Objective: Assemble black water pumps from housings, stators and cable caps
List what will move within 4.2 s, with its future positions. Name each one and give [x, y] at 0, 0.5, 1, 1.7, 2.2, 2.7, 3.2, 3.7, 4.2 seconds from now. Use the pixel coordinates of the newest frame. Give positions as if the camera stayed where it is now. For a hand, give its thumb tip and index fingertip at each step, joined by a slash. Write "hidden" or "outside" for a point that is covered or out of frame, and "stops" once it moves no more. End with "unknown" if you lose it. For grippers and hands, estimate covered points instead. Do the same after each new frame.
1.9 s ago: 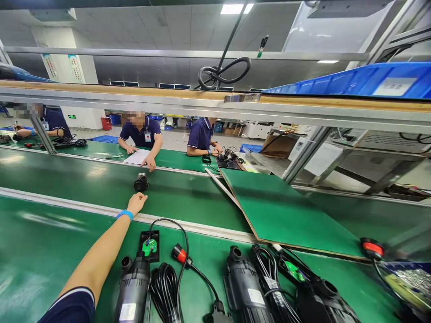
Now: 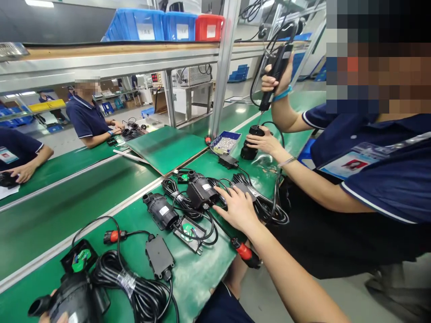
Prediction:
black water pump with cable: hidden hidden [160, 234] [170, 235] [176, 233] [178, 234] [179, 230] [179, 231] [168, 231]
black water pump with cable: [203, 190] [215, 183] [210, 180] stops
long metal strip: [135, 159] [135, 159] [135, 159] [135, 159] [122, 170] [115, 166] [130, 162] [129, 172] [129, 172]
right hand: [217, 204]/[217, 187] [230, 188]/[226, 173] [215, 183]/[211, 178] [169, 177]/[171, 173] [141, 176]/[140, 172] [128, 181]/[130, 176] [142, 178]/[142, 172] [137, 171]/[135, 166] [199, 214]/[194, 199]

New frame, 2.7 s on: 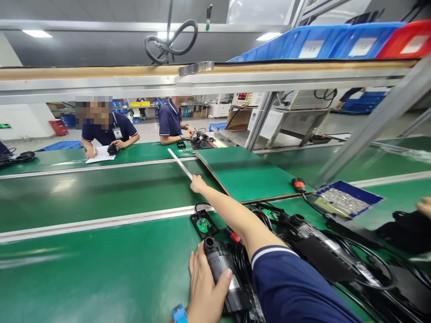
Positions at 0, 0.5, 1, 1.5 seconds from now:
long metal strip: [183, 167] [198, 168] [200, 179] [200, 179]
right hand: [189, 186]/[192, 181] [203, 189]/[205, 183] [211, 184]/[209, 177] [287, 284]/[281, 256]

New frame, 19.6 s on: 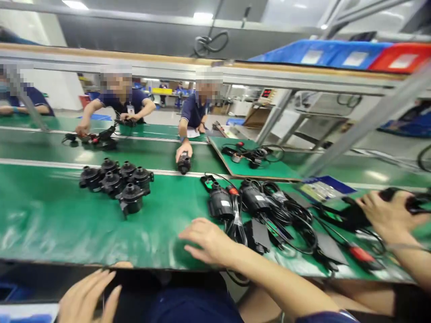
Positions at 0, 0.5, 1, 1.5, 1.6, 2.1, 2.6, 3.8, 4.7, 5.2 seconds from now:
black water pump with cable: [220, 203] [220, 203] [220, 203] [224, 194] [229, 193] [247, 195] [247, 200] stops
black pump housing with label: [184, 163] [190, 171] [189, 180] [184, 186] [183, 186] [181, 189] [175, 196] [181, 204] stops
copper-wound stator: [236, 158] [236, 158] [236, 158] [236, 158] [236, 158] [236, 158] [238, 158] [206, 178] [181, 159] [158, 170]
coiled black cable with cap: [256, 154] [256, 154] [256, 154] [256, 154] [256, 154] [256, 154] [256, 154] [242, 164] [263, 133] [265, 150]
left hand: [130, 271]/[127, 257] [191, 163]/[184, 161] [189, 180]/[180, 175] [185, 182]/[174, 177] [185, 183]/[174, 178] [184, 184]/[174, 181] [179, 189]/[173, 187] [220, 166]/[216, 167] [190, 151]/[192, 149] [163, 160]/[166, 160]
right hand: [186, 249]/[179, 240] [245, 203]/[242, 200] [258, 159]/[257, 155] [216, 208]/[216, 204] [224, 206]/[222, 203] [243, 199]/[242, 197] [236, 157]/[239, 155] [251, 170]/[251, 152] [253, 137]/[254, 135] [249, 158]/[247, 151]

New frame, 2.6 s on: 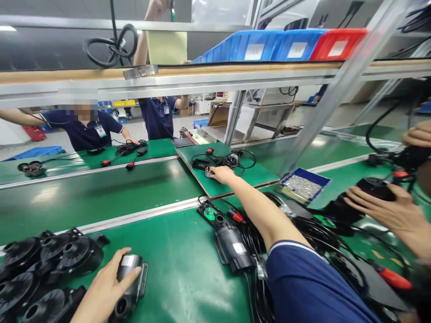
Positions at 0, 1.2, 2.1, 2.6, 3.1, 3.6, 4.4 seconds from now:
black pump housing with label: [128, 284] [141, 292] [141, 292] [141, 292] [141, 292] [141, 292] hidden
copper-wound stator: [209, 171] [177, 217] [134, 210] [94, 246] [120, 282] [113, 295] [142, 285]
coiled black cable with cap: [228, 161] [216, 178] [225, 147] [231, 191] [213, 300] outside [173, 311]
left hand: [136, 264]/[131, 252] [186, 207]/[182, 209] [134, 207]/[136, 206] [82, 249]/[87, 248] [111, 310]/[111, 279] outside/[108, 290] outside/[126, 283]
right hand: [206, 175]/[208, 171] [225, 189]/[220, 166] [215, 158]/[215, 153] [212, 224]/[208, 203] [204, 279]/[201, 246] [173, 321]/[160, 270] outside

